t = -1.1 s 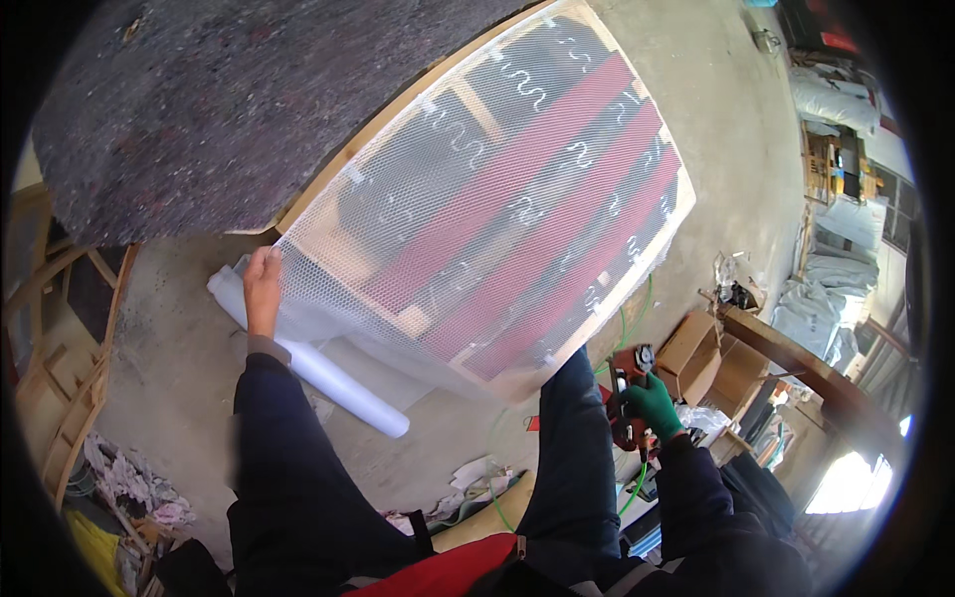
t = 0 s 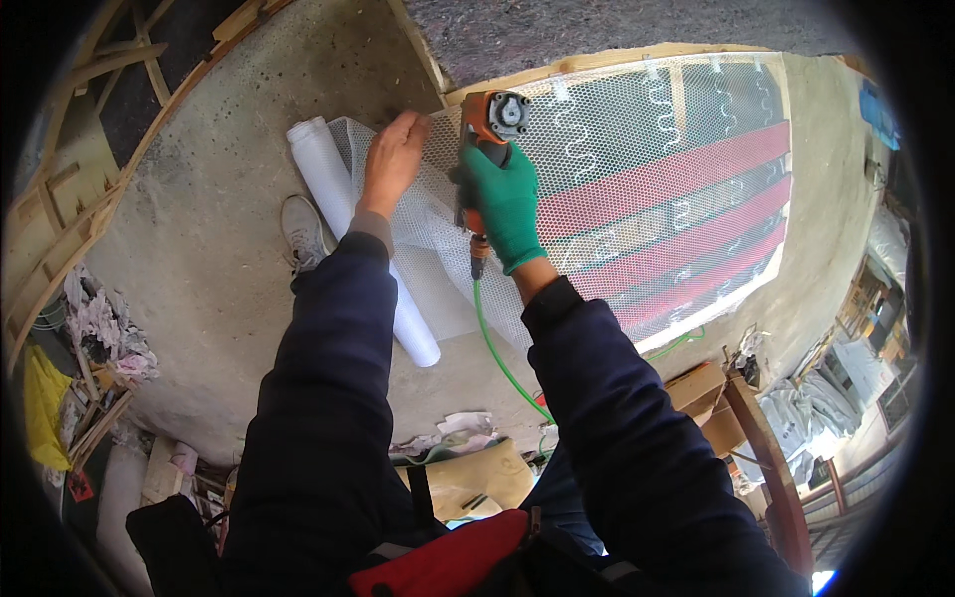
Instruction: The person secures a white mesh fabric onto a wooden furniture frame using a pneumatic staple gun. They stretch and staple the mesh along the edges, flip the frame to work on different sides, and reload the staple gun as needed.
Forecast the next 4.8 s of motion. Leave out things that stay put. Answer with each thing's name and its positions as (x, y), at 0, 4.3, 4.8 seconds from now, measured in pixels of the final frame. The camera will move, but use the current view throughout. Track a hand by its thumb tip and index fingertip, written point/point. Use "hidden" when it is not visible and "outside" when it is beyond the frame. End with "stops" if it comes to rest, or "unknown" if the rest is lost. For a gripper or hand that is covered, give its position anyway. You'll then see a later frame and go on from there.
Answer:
orange pneumatic staple gun: (489, 142) (561, 123) (494, 132)
right hand: (467, 154)/(468, 155) (538, 139)/(534, 146) (487, 166)/(491, 164)

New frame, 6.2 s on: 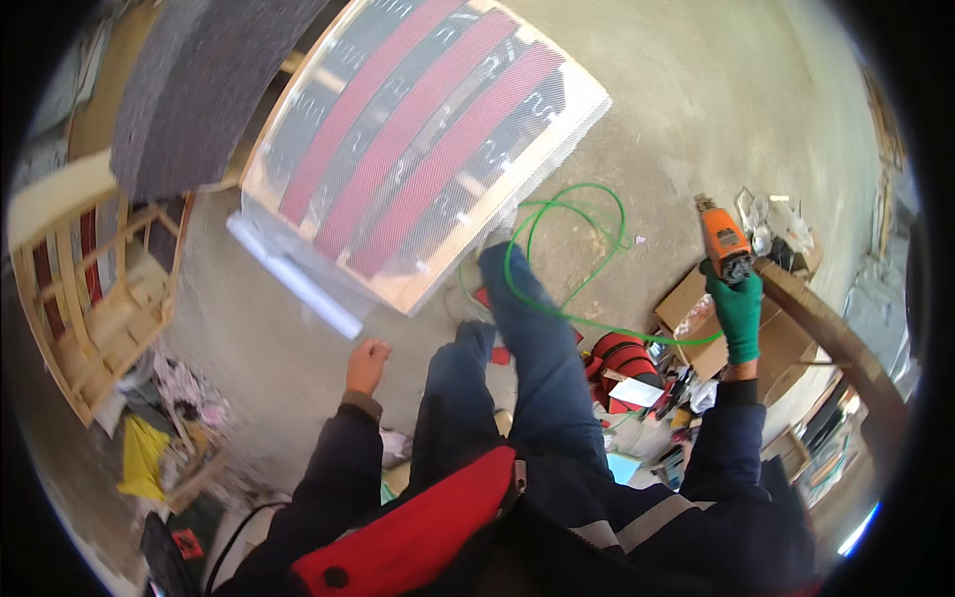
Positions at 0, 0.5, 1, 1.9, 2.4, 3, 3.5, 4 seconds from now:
orange pneumatic staple gun: (725, 243) (623, 229) (590, 273) (497, 270) (497, 270) (497, 270) (497, 270) (510, 245)
white mesh fabric sheet: (418, 149) (418, 149) (418, 149) (404, 126) (406, 119) (409, 130) (414, 125) (415, 133)
left hand: (386, 346)/(388, 350) (441, 386)/(445, 393) (430, 337)/(440, 336) (396, 309)/(399, 304) (403, 301)/(406, 300) (411, 295)/(409, 285) (418, 284)/(414, 280) (420, 280)/(410, 276)
right hand: (710, 269)/(712, 272) (634, 252)/(635, 242) (606, 287)/(599, 265) (451, 249)/(444, 249) (459, 251)/(454, 253) (458, 249)/(448, 239) (456, 238)/(451, 236) (522, 250)/(522, 245)

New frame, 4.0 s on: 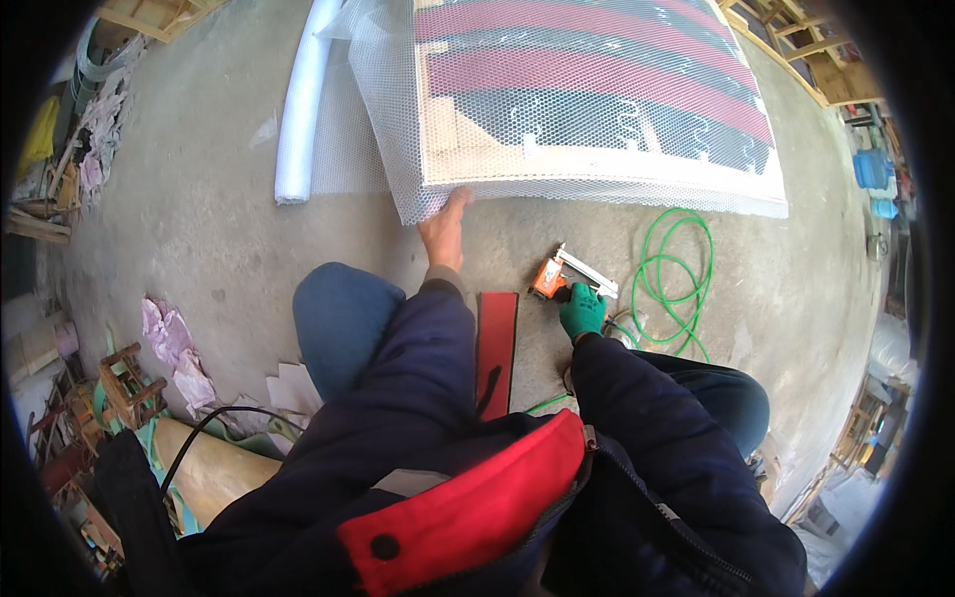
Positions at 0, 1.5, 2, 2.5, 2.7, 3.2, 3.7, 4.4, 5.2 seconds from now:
orange pneumatic staple gun: (561, 279) (463, 228) (473, 230) (515, 228) (518, 231) (616, 250) (597, 240) (584, 233) (556, 234)
white mesh fabric sheet: (575, 93) (554, 71) (554, 73) (559, 81) (559, 87) (571, 111) (568, 115) (565, 112) (583, 104)
left hand: (466, 192)/(452, 181) (490, 210)/(477, 194) (486, 203)/(471, 186) (476, 189)/(465, 179) (472, 190)/(470, 188) (560, 194)/(562, 201) (560, 190)/(560, 195) (553, 184)/(548, 193) (526, 176)/(518, 168)
right hand: (566, 297)/(572, 292) (495, 235)/(477, 218) (502, 240)/(483, 216) (545, 234)/(522, 207) (544, 240)/(526, 213) (609, 276)/(607, 265) (577, 264)/(573, 251) (555, 244)/(559, 233) (531, 250)/(532, 238)

